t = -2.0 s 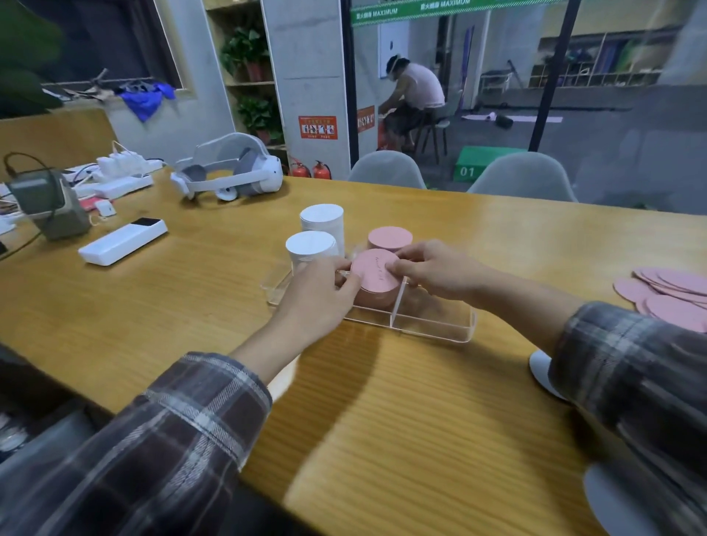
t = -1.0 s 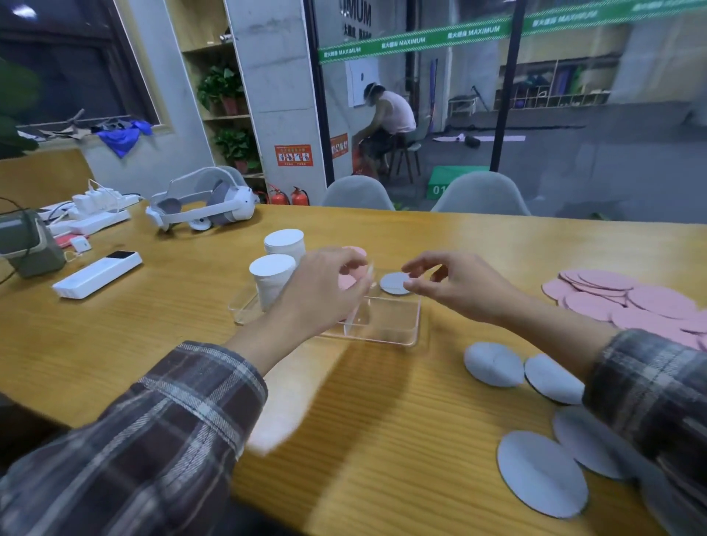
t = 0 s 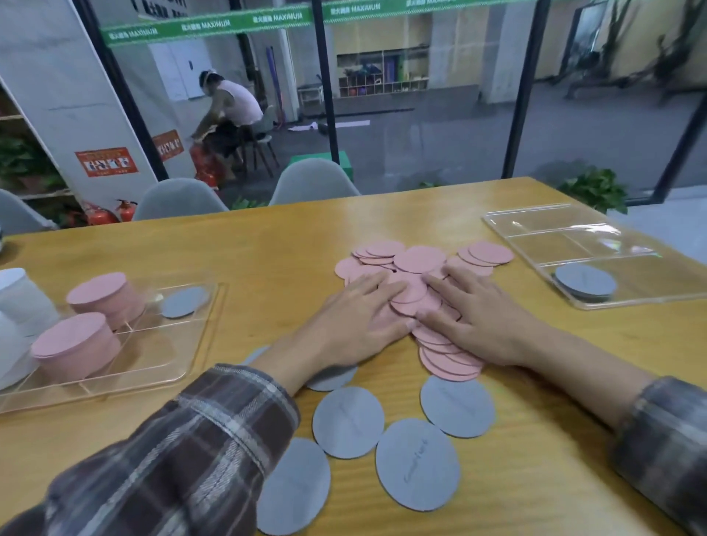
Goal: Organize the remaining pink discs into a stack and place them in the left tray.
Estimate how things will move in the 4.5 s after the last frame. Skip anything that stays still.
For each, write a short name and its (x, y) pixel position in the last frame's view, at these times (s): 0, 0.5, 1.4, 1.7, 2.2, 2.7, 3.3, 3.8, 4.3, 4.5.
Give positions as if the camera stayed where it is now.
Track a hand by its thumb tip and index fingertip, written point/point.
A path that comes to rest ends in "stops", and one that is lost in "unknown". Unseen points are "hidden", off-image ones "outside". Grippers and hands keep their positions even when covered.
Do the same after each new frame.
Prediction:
bunch of pink discs: hidden (368, 307) (396, 297) (428, 295) (454, 283) (455, 281) (464, 272) (437, 295) (472, 272) (473, 271)
pink disc: hidden hidden hidden hidden (413, 312) (414, 315) (416, 305) (433, 298) hidden hidden
left hand: (412, 319)/(403, 278) (366, 321)/(365, 303) (386, 325)/(386, 274) (395, 293)/(406, 254) (411, 323)/(400, 321) (398, 316)/(396, 290) (395, 294)/(390, 279) (409, 292)/(399, 282) (504, 371)/(500, 348) (508, 374)/(498, 349)
right hand: (423, 310)/(424, 276) (380, 319)/(378, 285) (406, 294)/(403, 280) (434, 297)/(435, 283) (466, 282)/(460, 278) (474, 271)/(462, 274) (485, 258)/(471, 266) (446, 285)/(440, 289) (483, 259)/(478, 264) (482, 260)/(477, 265)

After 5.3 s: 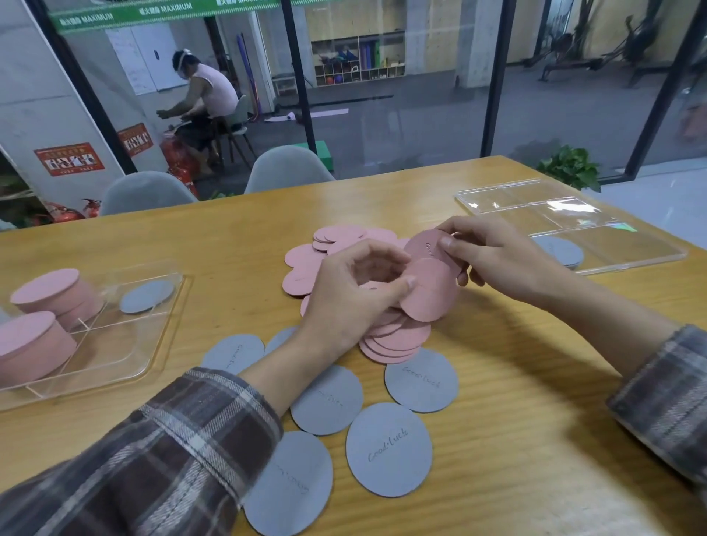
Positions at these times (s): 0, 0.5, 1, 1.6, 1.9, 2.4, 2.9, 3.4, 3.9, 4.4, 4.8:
bunch of pink discs: (433, 252) (417, 276) (412, 280) (416, 269) (404, 264) (390, 275) (388, 271) (407, 264) (400, 268) (391, 273) (376, 291)
pink disc: (426, 290) (408, 281) (411, 281) hidden hidden hidden hidden hidden hidden hidden hidden
pink disc: hidden hidden hidden (352, 296) (350, 293) (369, 283) hidden hidden hidden hidden hidden
pink disc: hidden hidden hidden hidden hidden hidden hidden (380, 309) (376, 317) (374, 301) (375, 293)
left hand: (410, 285)/(404, 263) (392, 270)/(385, 257) (387, 271)/(385, 256) (359, 300)/(345, 283) (349, 305)/(347, 271) (353, 284)/(343, 264) (367, 296)/(357, 275) (375, 314)/(379, 290) (385, 328)/(372, 298) (364, 300)/(351, 279) (364, 286)/(346, 276)
right hand: (445, 238)/(431, 249) (425, 255)/(412, 267) (422, 258)/(409, 266) (429, 253)/(415, 248) (418, 249)/(403, 244) (400, 257)/(384, 264) (399, 260)/(388, 258) (416, 252)/(407, 245) (408, 256)/(396, 235) (406, 260)/(380, 259) (383, 271)/(365, 271)

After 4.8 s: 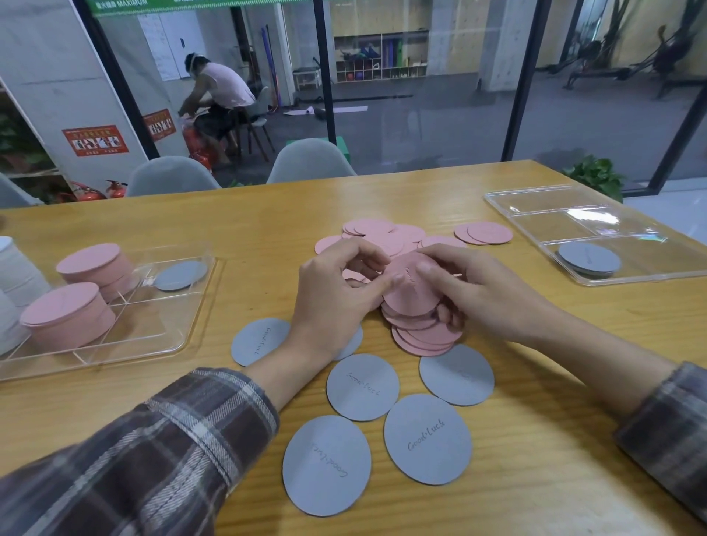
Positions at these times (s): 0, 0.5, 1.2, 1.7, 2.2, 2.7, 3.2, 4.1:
bunch of pink discs: (413, 284) (437, 264) (440, 264) (442, 261) (422, 279) (434, 267) stops
pink disc: hidden (415, 307) (417, 307) (410, 294) (417, 283) hidden hidden hidden
pink disc: hidden hidden hidden (414, 319) (414, 319) (418, 322) (411, 305) hidden
left hand: (402, 278)/(385, 267) (420, 309)/(405, 284) (421, 314)/(411, 301) (394, 282)/(397, 291) (399, 287)/(387, 268) (428, 317)/(401, 303) (397, 289)/(389, 288) (430, 325)/(405, 306)
right hand: (422, 265)/(403, 263) (446, 253)/(433, 240) (449, 253)/(437, 239) (452, 251)/(439, 238) (436, 254)/(412, 255) (445, 258)/(430, 237) (451, 249)/(438, 247) (441, 254)/(428, 236)

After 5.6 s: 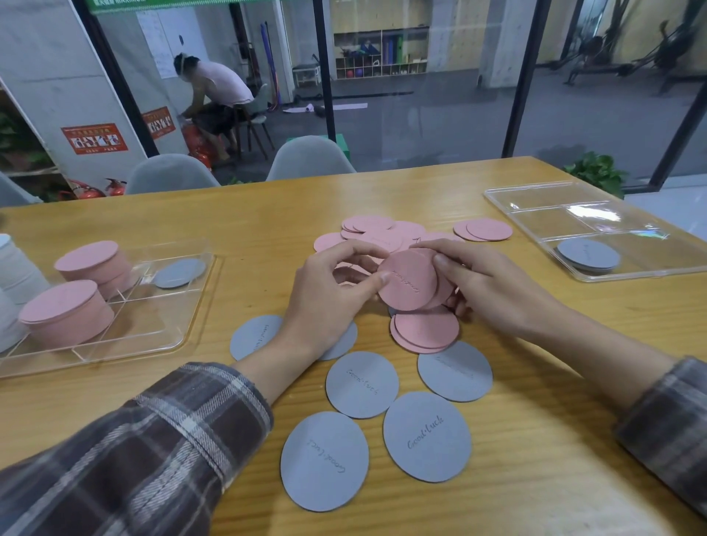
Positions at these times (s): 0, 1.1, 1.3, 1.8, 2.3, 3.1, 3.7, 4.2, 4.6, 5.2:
bunch of pink discs: (429, 276) (428, 263) (420, 272) (417, 279) (428, 269) (415, 281) (419, 274) (426, 270) (424, 271) (419, 271)
pink disc: (426, 326) (421, 312) (416, 285) (417, 280) hidden hidden hidden hidden hidden hidden
pink disc: (418, 340) (418, 340) (418, 340) (418, 340) (424, 331) (413, 285) hidden hidden hidden hidden
pink disc: hidden hidden hidden hidden hidden hidden (346, 283) (363, 289) (359, 302) (376, 285)
left hand: (388, 278)/(387, 258) (409, 301)/(404, 288) (391, 278)/(383, 273) (391, 281)/(381, 277) (427, 323)/(415, 307) (392, 281)/(383, 272) (357, 291)/(348, 275) (366, 300)/(359, 305) (373, 321)/(356, 284) (367, 296)/(357, 264)
right hand: (440, 254)/(412, 250) (445, 253)/(429, 241) (440, 254)/(414, 248) (423, 269)/(408, 247) (437, 260)/(425, 240) (423, 261)/(403, 252) (431, 270)/(416, 236) (438, 262)/(422, 239) (437, 265)/(421, 243) (431, 264)/(411, 234)

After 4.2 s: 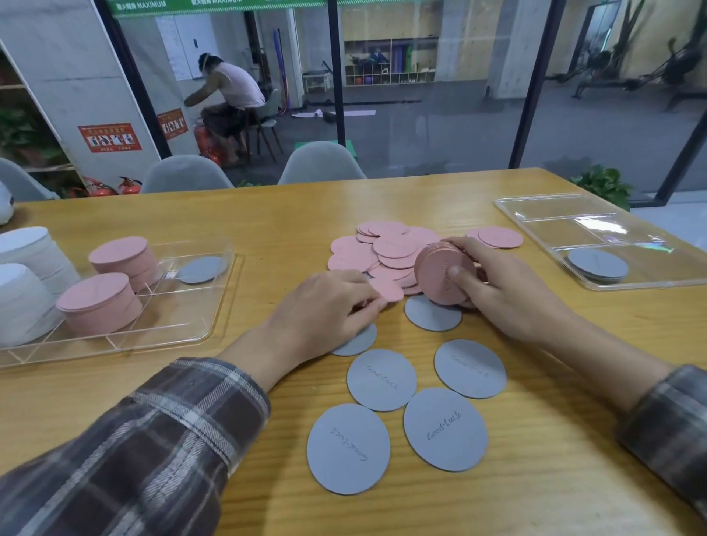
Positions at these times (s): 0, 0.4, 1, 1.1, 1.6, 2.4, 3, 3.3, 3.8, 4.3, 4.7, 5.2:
bunch of pink discs: (443, 273) (441, 275) (437, 274) (433, 276) (420, 286) (437, 268) (465, 253) (468, 257) (450, 264) (444, 268) (436, 270) (421, 279)
pink disc: (382, 290) (378, 302) (396, 286) (402, 285) (418, 287) hidden hidden hidden hidden hidden hidden hidden
pink disc: hidden hidden hidden hidden hidden hidden (407, 256) (401, 271) (398, 300) (388, 288) (400, 282) (414, 287)
left hand: (386, 300)/(377, 305) (392, 320)/(375, 285) (387, 296)/(378, 266) (393, 291)/(382, 277) (406, 290)/(393, 269) (394, 271)/(373, 237) (422, 286)/(413, 253) (410, 299)/(411, 264) (407, 321)/(410, 289) (367, 309)/(404, 285) (391, 288)/(395, 266) (400, 275)/(393, 260)
right hand: (455, 266)/(440, 244) (453, 269)/(438, 248) (448, 268)/(429, 239) (445, 267)/(422, 241) (425, 280)/(415, 242) (449, 267)/(436, 229) (478, 248)/(467, 214) (476, 252)/(467, 222) (459, 259)/(448, 224) (454, 260)/(441, 229) (444, 257)/(426, 230) (436, 261)/(413, 240)

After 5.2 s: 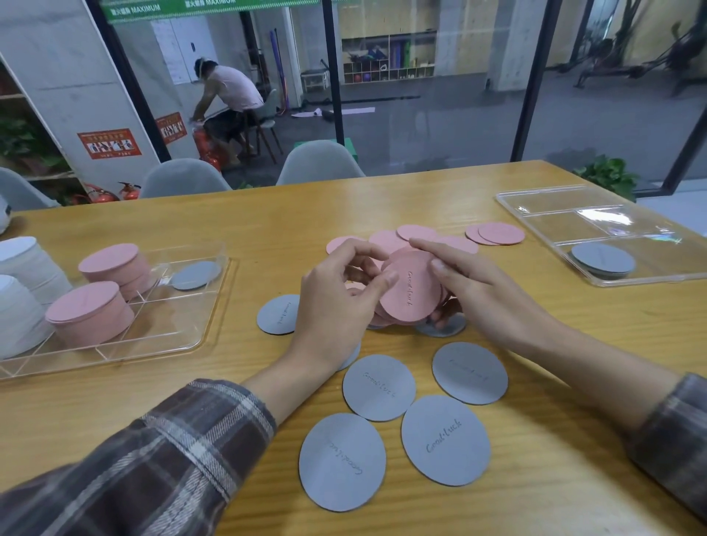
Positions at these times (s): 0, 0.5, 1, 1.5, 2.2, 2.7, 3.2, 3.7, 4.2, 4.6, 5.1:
bunch of pink discs: (418, 280) (409, 283) (418, 273) (408, 275) (438, 257) (411, 278) (409, 280) (419, 271) (420, 274) (419, 273) (414, 272)
pink disc: hidden hidden hidden (398, 310) (402, 301) (409, 281) (409, 281) hidden hidden hidden hidden
pink disc: hidden hidden hidden hidden hidden hidden hidden (342, 308) (366, 321) (364, 323) (378, 301)
left hand: (395, 276)/(387, 261) (386, 270)/(380, 266) (391, 273)/(386, 252) (385, 276)/(381, 252) (395, 302)/(388, 285) (387, 273)/(380, 273) (392, 274)/(379, 278) (361, 294)/(347, 291) (369, 308)/(358, 281) (376, 321)/(356, 303) (366, 283)/(365, 281)
right hand: (432, 261)/(408, 239) (408, 285)/(402, 242) (422, 271)/(419, 227) (424, 278)/(411, 239) (451, 251)/(443, 218) (433, 254)/(407, 233) (414, 275)/(407, 234) (434, 268)/(426, 229) (434, 263)/(424, 232) (433, 262)/(422, 228) (429, 262)/(415, 225)

